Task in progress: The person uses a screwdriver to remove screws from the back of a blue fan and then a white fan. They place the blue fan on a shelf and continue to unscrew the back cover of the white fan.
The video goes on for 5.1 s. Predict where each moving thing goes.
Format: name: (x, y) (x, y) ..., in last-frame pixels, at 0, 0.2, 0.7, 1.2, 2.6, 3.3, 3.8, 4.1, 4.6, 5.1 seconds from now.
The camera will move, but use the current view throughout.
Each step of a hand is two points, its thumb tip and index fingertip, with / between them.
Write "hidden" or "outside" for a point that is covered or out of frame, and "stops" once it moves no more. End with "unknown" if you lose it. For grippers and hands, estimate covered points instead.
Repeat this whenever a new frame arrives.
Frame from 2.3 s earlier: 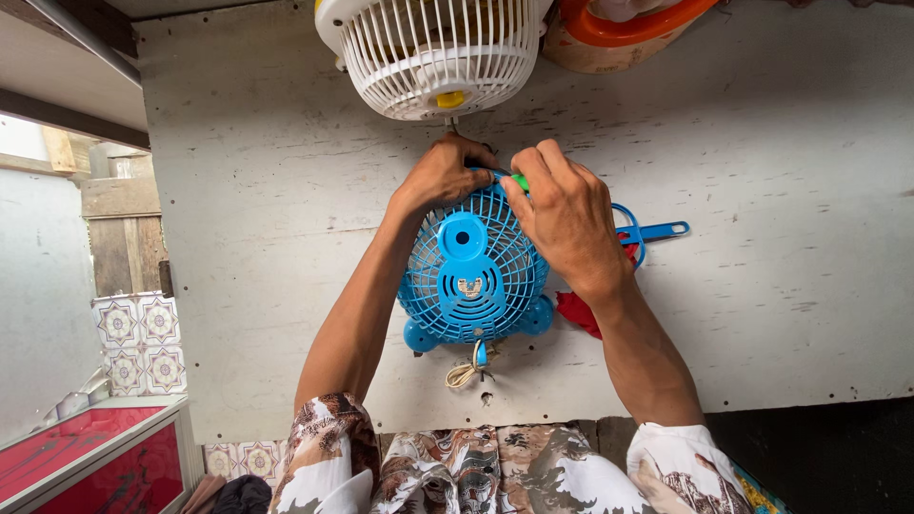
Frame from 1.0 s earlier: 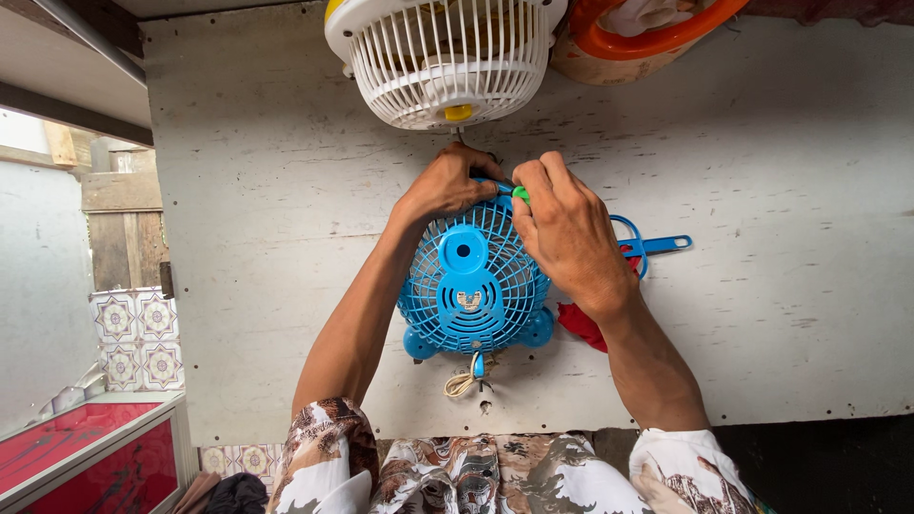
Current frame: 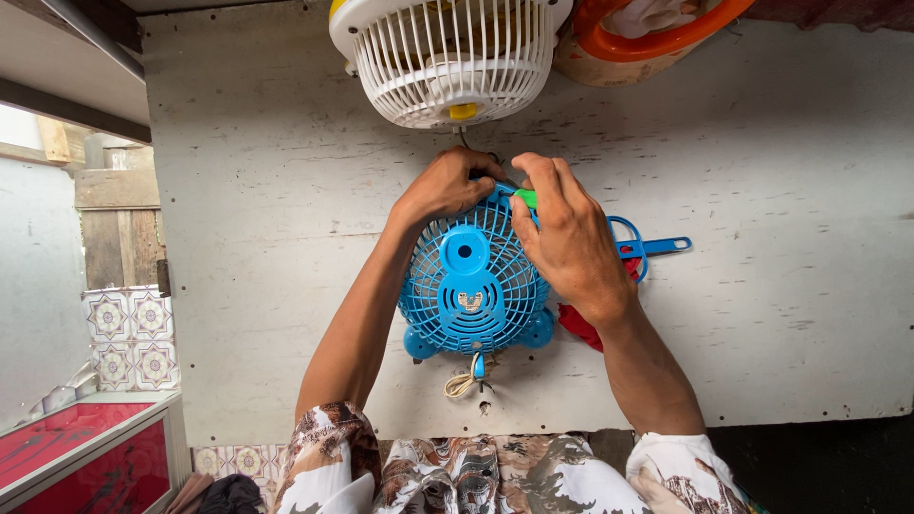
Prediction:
green-handled screwdriver: (524, 197) (528, 199) (442, 245) (355, 324) (462, 312) (620, 306) (615, 316) (609, 313) stops
left hand: (489, 185)/(497, 176) (478, 172)/(489, 169) (403, 206)/(407, 189) (359, 285)/(361, 271) (429, 253)/(435, 239) (547, 249)/(562, 247) (539, 259)/(545, 268) (542, 257)/(540, 265) (541, 259)/(540, 267) (532, 233)/(546, 232)
right hand: (511, 200)/(518, 159) (516, 199)/(524, 162) (434, 248)/(438, 217) (349, 331)/(345, 310) (457, 315)/(470, 303) (611, 303)/(637, 290) (604, 315)/(625, 298) (598, 311)/(619, 296) stops

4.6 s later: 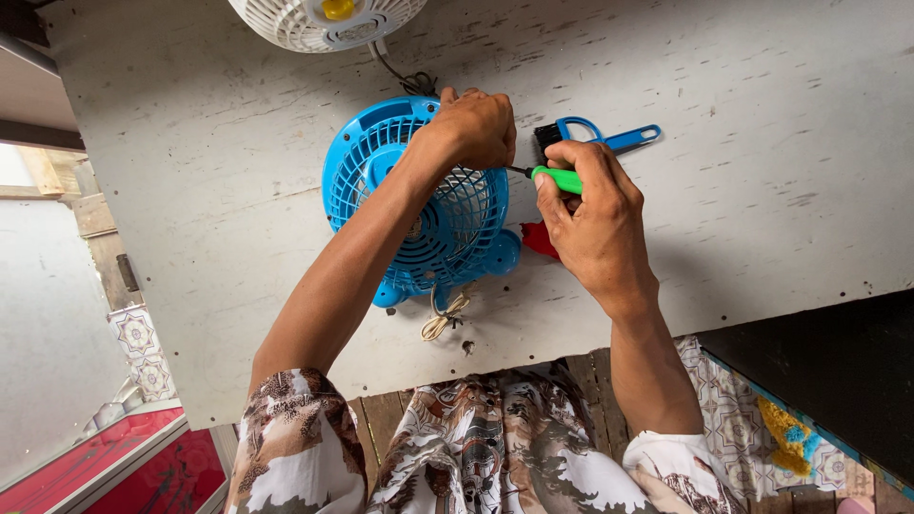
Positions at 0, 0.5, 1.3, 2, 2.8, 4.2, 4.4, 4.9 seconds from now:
green-handled screwdriver: (547, 176) (542, 174) (539, 174) (540, 171) (533, 167) (516, 158) stops
left hand: (493, 156)/(493, 165) (478, 130)/(495, 126) (480, 132)/(476, 119) (485, 145)/(494, 126) (483, 159)/(492, 149) (484, 163)/(493, 143) stops
right hand: (537, 175)/(553, 151) (531, 174)/(547, 151) (526, 175)/(540, 153) (523, 167)/(541, 153) (514, 165)/(532, 148) (511, 164)/(519, 139) (507, 167)/(515, 153) (506, 166)/(522, 154)

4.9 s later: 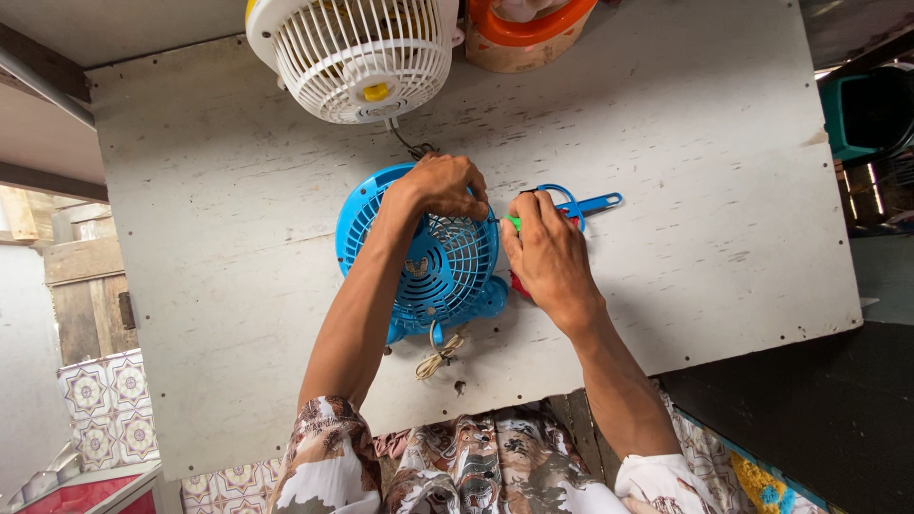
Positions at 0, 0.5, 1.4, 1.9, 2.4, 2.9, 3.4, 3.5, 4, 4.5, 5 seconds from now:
blue cartoon fan: (417, 247) (417, 247) (417, 249) (418, 248) (419, 244) (420, 248) (421, 249) (422, 247) (414, 252) (402, 254) (390, 249)
left hand: (478, 219)/(480, 205) (479, 218)/(481, 204) (479, 209)/(484, 200) (476, 189)/(476, 184) (489, 194)/(493, 181) (489, 216)/(480, 203) (489, 217)/(480, 209) (490, 204)/(483, 189) (448, 214)/(398, 188) (417, 217)/(375, 192) (379, 238)/(338, 204)
right hand: (501, 224)/(514, 214) (505, 225)/(515, 217) (507, 228)/(510, 205) (509, 229)/(517, 209) (513, 225)/(524, 220) (509, 243)/(520, 245) (513, 243)/(519, 244) (511, 231)/(519, 218) (482, 220)/(490, 207) (470, 220)/(467, 208) (447, 239)/(454, 212)

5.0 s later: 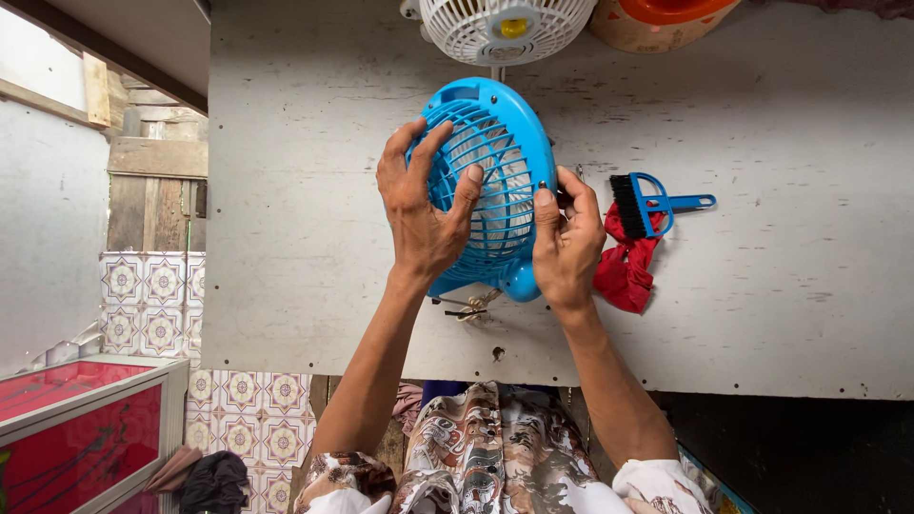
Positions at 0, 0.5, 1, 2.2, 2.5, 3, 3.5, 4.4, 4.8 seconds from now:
blue cartoon fan: (483, 188) (452, 163) (443, 156) (382, 167) (375, 164) (389, 159) (374, 140) (306, 5) outside
left hand: (480, 173)/(448, 129) (431, 183)/(411, 134) (415, 197)/(364, 146) (382, 216)/(316, 136) (361, 212)/(316, 128) (341, 199)/(326, 134) (291, 171)/(287, 130) (188, 14)/outside outside
right hand: (542, 193)/(552, 171) (506, 213)/(530, 180) (492, 230)/(525, 191) (447, 208)/(450, 188) (466, 127)/(475, 99) (451, 122)/(458, 93) (444, 113)/(458, 87) (391, 16)/outside outside

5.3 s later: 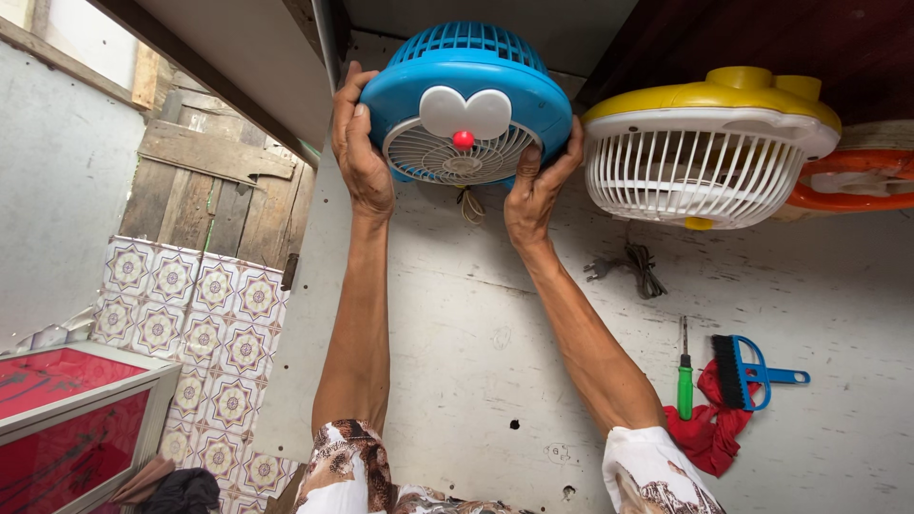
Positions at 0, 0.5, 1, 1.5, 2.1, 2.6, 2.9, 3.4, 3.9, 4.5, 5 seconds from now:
blue cartoon fan: (463, 107) (459, 100) (458, 103) (455, 102) (456, 78) (454, 69) (447, 70) (444, 70) (438, 99) stops
left hand: (357, 110)/(376, 73) (366, 92)/(368, 52) (375, 98)/(353, 51) (373, 109)/(344, 66) (373, 90)/(349, 47) (372, 81)/(338, 36) (376, 90)/(334, 46) (378, 99)/(325, 55) (446, 173)/(414, 134) (545, 199)/(521, 157) (609, 194)/(577, 137)
right hand: (529, 155)/(572, 120) (525, 148)/(575, 114) (526, 175)/(564, 148) (509, 165)/(554, 134) (508, 133)/(552, 103) (509, 135)/(558, 102) (506, 152)/(552, 122) (495, 146)/(544, 117) (544, 215)/(571, 193) (627, 265)/(658, 251) (698, 256)/(742, 240)

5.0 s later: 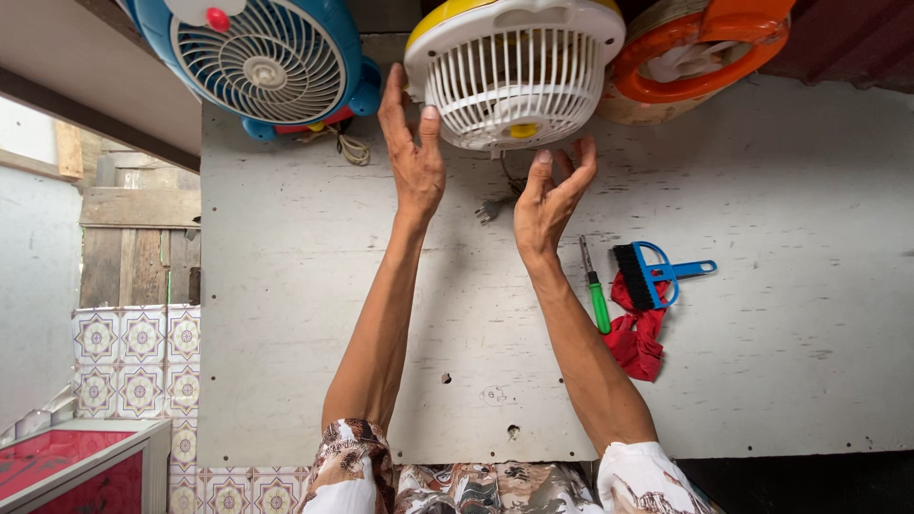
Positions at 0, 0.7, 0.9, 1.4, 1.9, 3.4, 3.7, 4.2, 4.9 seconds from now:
white and yellow fan: (514, 69) (511, 76) (513, 85) (507, 143) (500, 211) (480, 297) (484, 302) (484, 304) (481, 309)
left hand: (432, 114)/(399, 70) (428, 98)/(400, 51) (429, 108)/(400, 61) (414, 171)/(390, 122) (395, 239)/(387, 193) (395, 287)/(407, 269) (401, 283)/(398, 264) (411, 276)/(399, 255) (556, 262)/(551, 249)
right hand: (540, 158)/(585, 138) (574, 152)/(595, 112) (575, 162)/(599, 122) (573, 226)/(599, 183) (568, 295)/(596, 247) (542, 314)/(560, 303) (543, 306)/(560, 308) (546, 298)/(566, 299) (582, 293)/(588, 279)

